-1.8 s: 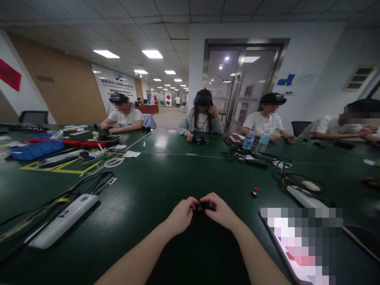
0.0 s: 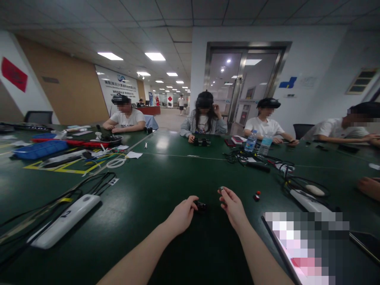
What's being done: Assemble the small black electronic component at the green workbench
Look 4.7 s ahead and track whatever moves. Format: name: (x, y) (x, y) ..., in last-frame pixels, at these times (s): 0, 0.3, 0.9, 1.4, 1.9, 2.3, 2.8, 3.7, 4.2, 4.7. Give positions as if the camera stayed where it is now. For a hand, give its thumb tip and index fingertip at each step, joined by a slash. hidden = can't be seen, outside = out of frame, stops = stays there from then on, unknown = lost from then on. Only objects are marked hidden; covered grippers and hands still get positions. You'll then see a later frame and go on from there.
small black electronic component: (201, 206) (201, 206) (194, 203) (194, 201) (197, 203) (195, 203) (180, 201) (122, 197) stops
small silver metal part: (221, 189) (220, 189) (219, 189) (217, 190) (207, 195) (198, 202) hidden hidden hidden hidden
left hand: (193, 211)/(199, 199) (193, 210)/(199, 200) (188, 205)/(191, 196) (188, 202)/(192, 199) (192, 201)/(194, 194) (195, 202)/(197, 200) (175, 199)/(177, 200) (116, 194)/(117, 198) (116, 194)/(116, 196) (119, 197)/(118, 200)
right hand: (223, 191)/(221, 188) (222, 191)/(219, 188) (221, 192)/(219, 188) (220, 192)/(218, 188) (209, 198)/(208, 192) (201, 204)/(198, 197) (211, 197)/(208, 194) stops

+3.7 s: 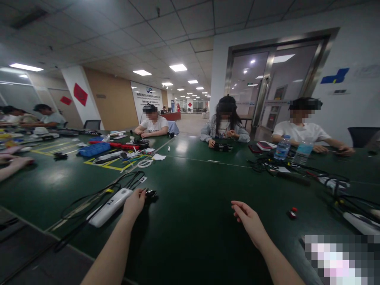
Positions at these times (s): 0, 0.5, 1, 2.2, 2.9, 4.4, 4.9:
small black electronic component: (150, 194) (149, 194) (150, 194) (151, 194) (151, 194) hidden (184, 193)

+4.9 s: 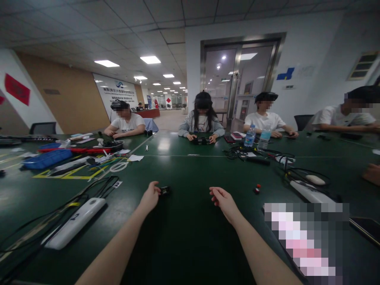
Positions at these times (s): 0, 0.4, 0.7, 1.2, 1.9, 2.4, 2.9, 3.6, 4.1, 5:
small black electronic component: (164, 190) (200, 197) (201, 198) (201, 196) stops
small silver metal part: hidden hidden hidden hidden (208, 186) (217, 183) stops
left hand: (156, 191)/(159, 184) (192, 197)/(197, 190) (191, 198)/(197, 190) (191, 198)/(197, 189) (192, 197)/(197, 189) (192, 198)/(197, 190) (191, 196)/(196, 190) (195, 195)/(197, 187) stops
right hand: (214, 190)/(209, 190) (214, 201)/(207, 191) (205, 204)/(201, 194) (202, 200)/(201, 194) (208, 188)/(208, 184) (220, 184)/(219, 181) (220, 184)/(219, 181) (218, 185)/(218, 181) (217, 186)/(218, 183) (219, 183)/(219, 183)

